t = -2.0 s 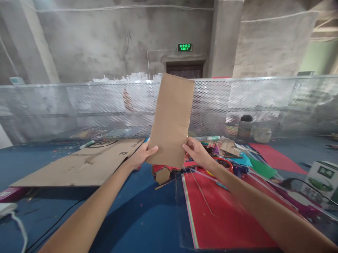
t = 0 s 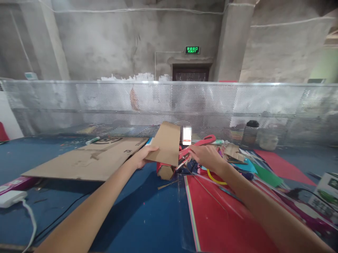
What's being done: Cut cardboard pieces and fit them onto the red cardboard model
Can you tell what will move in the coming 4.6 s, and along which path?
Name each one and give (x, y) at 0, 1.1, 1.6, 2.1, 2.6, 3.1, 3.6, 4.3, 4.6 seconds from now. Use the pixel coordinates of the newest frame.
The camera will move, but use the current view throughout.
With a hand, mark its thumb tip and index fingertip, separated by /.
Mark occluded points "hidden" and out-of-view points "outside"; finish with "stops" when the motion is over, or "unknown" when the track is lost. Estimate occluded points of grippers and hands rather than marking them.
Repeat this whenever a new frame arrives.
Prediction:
rectangular brown cardboard piece: (165, 143) (151, 124) (156, 127) (159, 131) (160, 132) (160, 132) (164, 135) (153, 129) (147, 124)
red cardboard model with long handle: (177, 159) (190, 149) (187, 152) (188, 153) (187, 154) (187, 155) (186, 155) (186, 156) (181, 166)
left hand: (160, 148)/(160, 147) (149, 136)/(148, 134) (151, 138)/(151, 136) (154, 141)/(154, 138) (155, 142)/(156, 139) (156, 142)/(156, 139) (159, 143)/(159, 142) (148, 137)/(146, 136) (143, 134)/(141, 133)
right hand: (191, 151)/(191, 151) (190, 156)/(189, 151) (188, 151)/(188, 137) (192, 148)/(194, 137) (192, 149)/(190, 137) (193, 145)/(195, 144) (190, 145)/(197, 142) (186, 160)/(180, 156) (186, 166)/(175, 168)

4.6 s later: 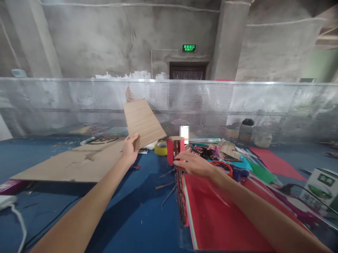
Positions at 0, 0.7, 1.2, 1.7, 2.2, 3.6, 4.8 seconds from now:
rectangular brown cardboard piece: (143, 124) (152, 126) (161, 139) (163, 146) (163, 148) (159, 148) (159, 147)
red cardboard model with long handle: (178, 165) (184, 151) (181, 154) (180, 151) (179, 151) (176, 152) (174, 151)
left hand: (139, 134)/(137, 133) (147, 136)/(147, 134) (155, 145)/(156, 144) (157, 149)/(156, 150) (157, 151)/(154, 151) (155, 151)/(154, 148) (154, 151)/(152, 149)
right hand: (182, 165)/(172, 167) (186, 146)/(187, 132) (180, 155)/(179, 147) (178, 153)/(176, 144) (177, 153)/(175, 143) (176, 157)/(173, 150) (176, 159)/(176, 152)

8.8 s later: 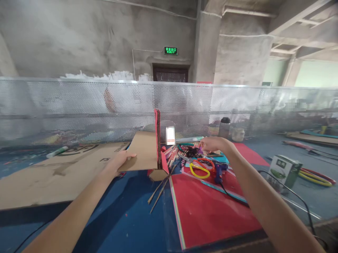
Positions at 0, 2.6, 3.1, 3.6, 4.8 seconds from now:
pink pen: hidden (170, 148) (175, 145) (165, 158) (167, 159)
right hand: (205, 151)/(203, 150) (167, 135)/(166, 144) (171, 138)/(173, 145) (160, 159)/(160, 160) (159, 164)/(160, 165)

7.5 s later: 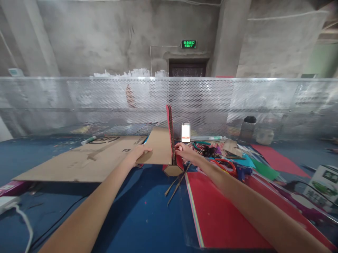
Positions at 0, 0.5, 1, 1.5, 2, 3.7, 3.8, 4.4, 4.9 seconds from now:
rectangular brown cardboard piece: (157, 147) (162, 133) (163, 133) (163, 133) (163, 133) hidden hidden (165, 129) (165, 130)
red cardboard model with long handle: (173, 150) (179, 151) (180, 154) (179, 154) (178, 154) (177, 158) (177, 158) (177, 167) (177, 164)
pink pen: (180, 148) (186, 143) (186, 145) (186, 145) (186, 145) (189, 141) stops
left hand: (153, 150)/(152, 148) (156, 144)/(154, 138) stops
right hand: (174, 153)/(175, 148) (180, 147)/(180, 140) (180, 149)/(181, 141) (180, 149)/(181, 142) (180, 149)/(181, 142) (180, 142)/(180, 139) (180, 140)/(180, 139) (176, 139)/(179, 142) (176, 140)/(179, 142)

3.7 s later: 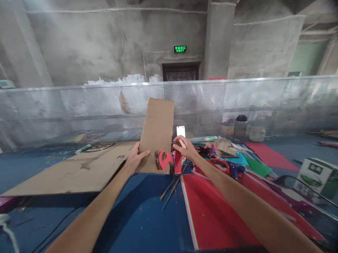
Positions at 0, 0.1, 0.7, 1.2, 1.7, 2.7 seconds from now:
red cardboard model with long handle: (170, 161) (170, 162) (171, 171) (171, 167) (166, 179) (171, 171)

